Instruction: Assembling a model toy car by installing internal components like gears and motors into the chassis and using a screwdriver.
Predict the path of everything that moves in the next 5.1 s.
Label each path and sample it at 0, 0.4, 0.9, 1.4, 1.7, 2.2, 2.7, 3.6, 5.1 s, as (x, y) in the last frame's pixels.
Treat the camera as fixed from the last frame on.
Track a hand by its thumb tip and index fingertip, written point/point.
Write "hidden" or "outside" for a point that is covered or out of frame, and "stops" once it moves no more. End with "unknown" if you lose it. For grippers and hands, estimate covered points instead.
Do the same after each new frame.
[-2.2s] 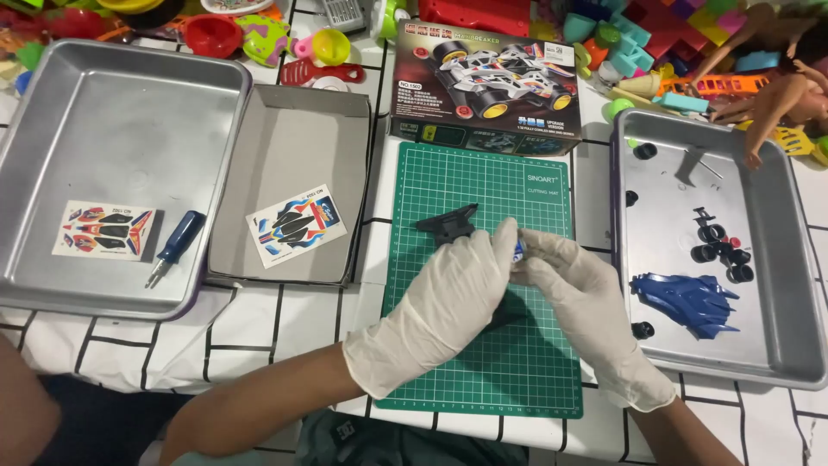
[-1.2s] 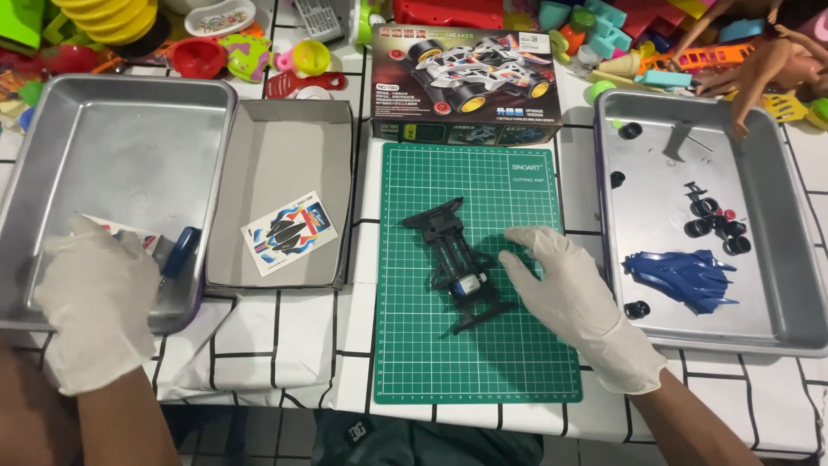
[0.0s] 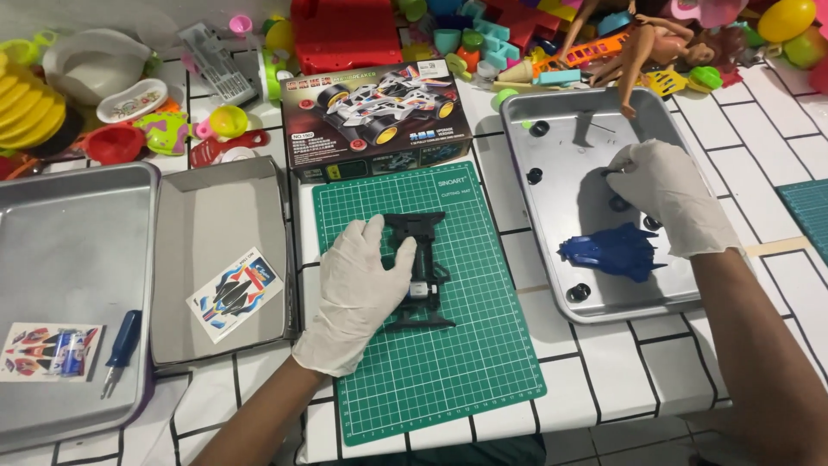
black toy car chassis: (417, 272) (414, 269) (410, 270) (410, 270) (414, 270) (414, 273) (412, 275) (405, 274) (413, 311)
black plastic chassis clip: (613, 170) (603, 165) (417, 251) (410, 248) (408, 249) (406, 253) (410, 253) hidden hidden
left hand: (410, 242)/(381, 226) (392, 243)/(370, 283) (423, 259)/(425, 242) (407, 255)/(401, 227) (395, 262)/(399, 236) (400, 269)/(405, 239) (393, 274)/(409, 255) (389, 263)/(398, 259) (455, 379)/(412, 291)
right hand: (622, 179)/(610, 173) (624, 160)/(614, 158) (434, 244)/(430, 247) (430, 255)/(421, 236) (426, 263)/(415, 245) (421, 270)/(407, 261) (454, 262)/(409, 251) (464, 283)/(429, 248) (625, 217)/(632, 217)

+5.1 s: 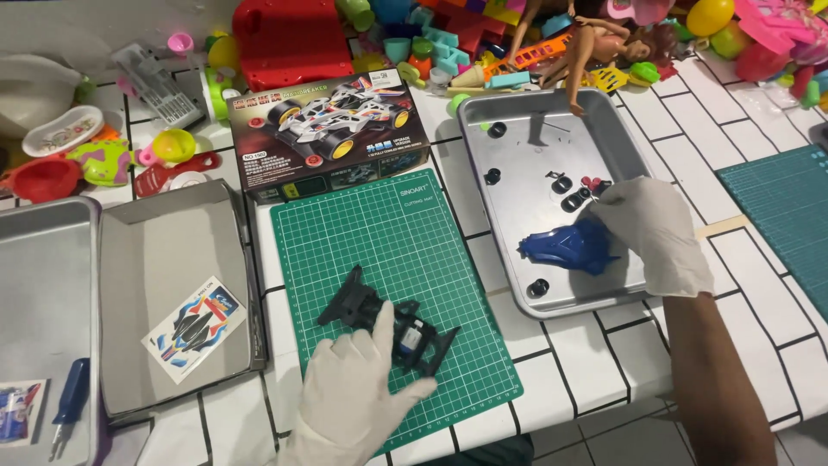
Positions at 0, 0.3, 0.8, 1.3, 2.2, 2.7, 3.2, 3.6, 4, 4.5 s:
black toy car chassis: (388, 324) (399, 310) (406, 311) (398, 306) (397, 303) stops
black toy wheel: (612, 212) (612, 212) (612, 212) (606, 215) (617, 233) (616, 233) (621, 229) (611, 230) (597, 210) (569, 238)
black toy wheel: (603, 190) (616, 191) (639, 191) hidden hidden hidden hidden hidden hidden hidden
blue toy car body shell: (569, 246) (569, 246) (569, 246) (569, 246) (569, 246) (569, 246) (569, 246) (571, 244) (556, 238) (551, 236)
left hand: (436, 388)/(385, 304) (450, 346)/(399, 284) (448, 337)/(423, 294) (444, 349)/(427, 308) (443, 344)/(426, 320) (451, 352)/(432, 332) (447, 353)/(430, 335) (448, 356)/(429, 337) (451, 357)/(432, 337) (447, 338)/(434, 319)
right hand: (587, 210)/(593, 210) (632, 193)/(613, 194) (639, 199)/(616, 190) (619, 216)/(608, 213) (629, 238)/(624, 227) (628, 236)/(626, 253) (636, 240)/(622, 217) (631, 245)/(612, 226) (610, 236)/(602, 199) (591, 260)/(575, 234)

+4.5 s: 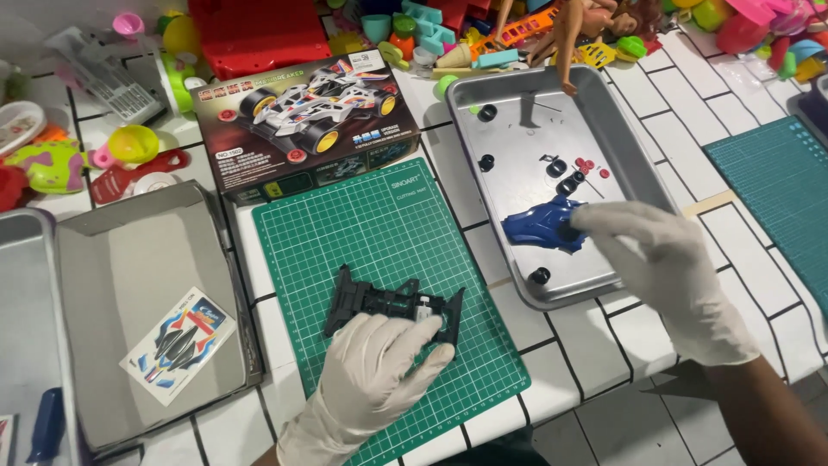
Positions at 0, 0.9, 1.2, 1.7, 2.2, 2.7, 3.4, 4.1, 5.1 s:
black toy wheel: (568, 230) (416, 332) (501, 281) (647, 194) (684, 181) (615, 200) (606, 236) stops
black toy wheel: (567, 186) (567, 186) (567, 186) (567, 186) (567, 186) (567, 186) (567, 186) (567, 187) (415, 321)
left hand: (452, 347)/(436, 326) (411, 352)/(383, 300) (420, 346)/(394, 286) (387, 353)/(397, 308) (380, 345)/(393, 308) (384, 348)/(396, 309) (386, 343)/(401, 307) (386, 340)/(401, 308) (402, 330)/(399, 302)
right hand: (591, 251)/(575, 226) (417, 340)/(412, 307) (398, 347)/(385, 323) (623, 192)/(614, 181) (668, 169)/(662, 157) (612, 200)/(602, 187) (614, 208)/(595, 169) (581, 192)/(560, 178) (419, 330)/(394, 311)

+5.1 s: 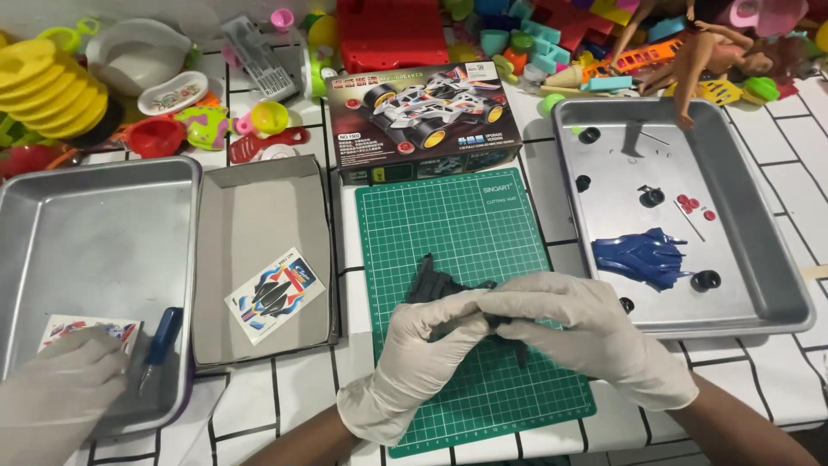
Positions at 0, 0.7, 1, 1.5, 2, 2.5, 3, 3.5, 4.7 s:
black toy wheel: (495, 317) (488, 306) (488, 304) (489, 308) (497, 313) (506, 318) hidden hidden (752, 237)
left hand: (488, 320)/(490, 294) (481, 311)/(478, 281) (487, 318)/(480, 287) (486, 320)/(477, 295) (485, 313)/(478, 283) (490, 329)/(473, 267) (502, 340)/(489, 281) (505, 343)/(496, 286) (453, 320)/(481, 284)
right hand: (499, 326)/(483, 301) (493, 307)/(489, 284) (494, 310)/(494, 287) (493, 311)/(499, 297) (481, 309)/(486, 292) (483, 321)/(496, 297) (476, 336)/(475, 310) (476, 349)/(478, 320) (742, 245)/(734, 218)

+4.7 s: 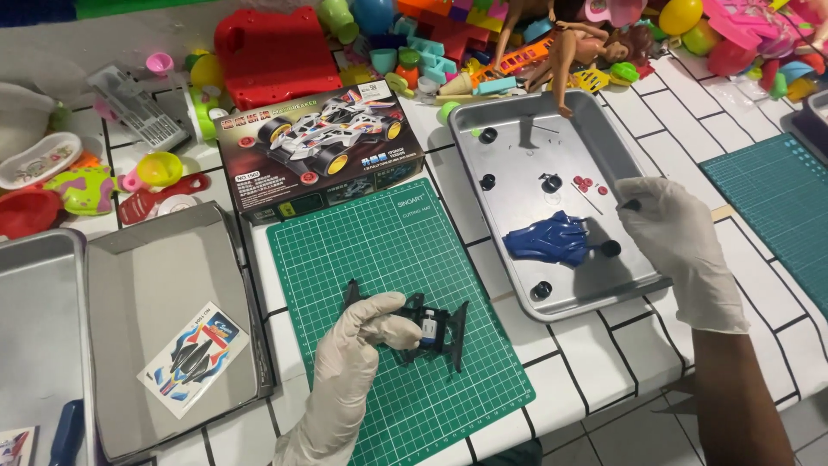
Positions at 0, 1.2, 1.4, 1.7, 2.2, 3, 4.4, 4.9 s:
black toy wheel: hidden (392, 325) (379, 322) (387, 324) (378, 322) (382, 340) (444, 413) (441, 401)
thin metal axle: (587, 198) (575, 196) (524, 239) (400, 344) (397, 341) (400, 341) (442, 371) (439, 361)
left hand: (364, 346)/(398, 300) (398, 339)/(384, 320) (391, 337)/(383, 315) (396, 339)/(389, 319) (388, 340)/(376, 317) (397, 345)/(369, 332) (423, 363)/(400, 298) (428, 364)/(398, 296)
right hand: (623, 215)/(614, 192) (585, 204)/(579, 213) (563, 207)/(560, 202) (421, 344)/(405, 338) (415, 345)/(400, 327) (429, 342)/(428, 360) (445, 423)/(432, 396) (443, 409)/(434, 383)

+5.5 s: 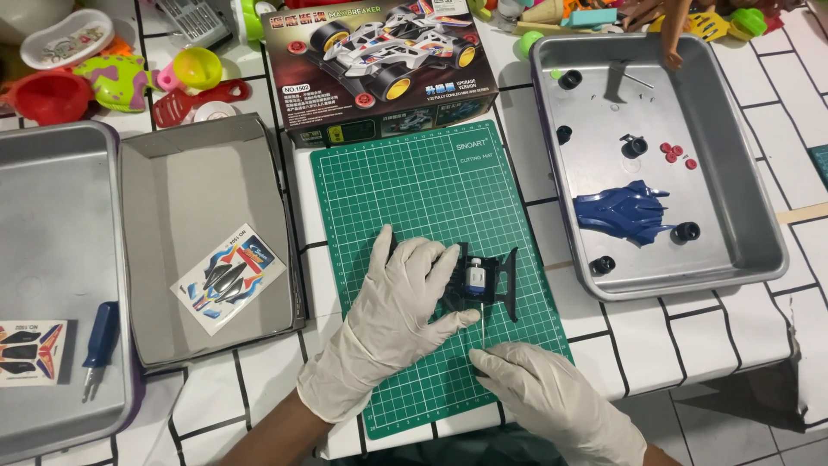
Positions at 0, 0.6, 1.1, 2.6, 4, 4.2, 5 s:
black toy car chassis: (459, 277) (461, 276) (465, 274) (451, 273) (461, 274) (465, 278) (450, 322)
black toy wheel: hidden hidden hidden (546, 228) (516, 251) (497, 257) (431, 276)
black toy wheel: (480, 366) hidden hidden (486, 328) (487, 324) (485, 328) (514, 322)
thin metal axle: (483, 325) (485, 296) (484, 294) (487, 293) (488, 283) (487, 288) (486, 300)
left hand: (481, 318)/(453, 247) (481, 319)/(453, 248) (483, 323)/(469, 260) (484, 336)/(478, 317) (486, 323)/(462, 260) (473, 277)/(476, 245) (460, 278)/(461, 276)
right hand: (483, 377)/(479, 350) (483, 333)/(480, 321) (482, 344)/(485, 319) (515, 223)/(498, 209) (516, 259)/(494, 253) (500, 334)/(498, 299) (504, 330)/(511, 302)

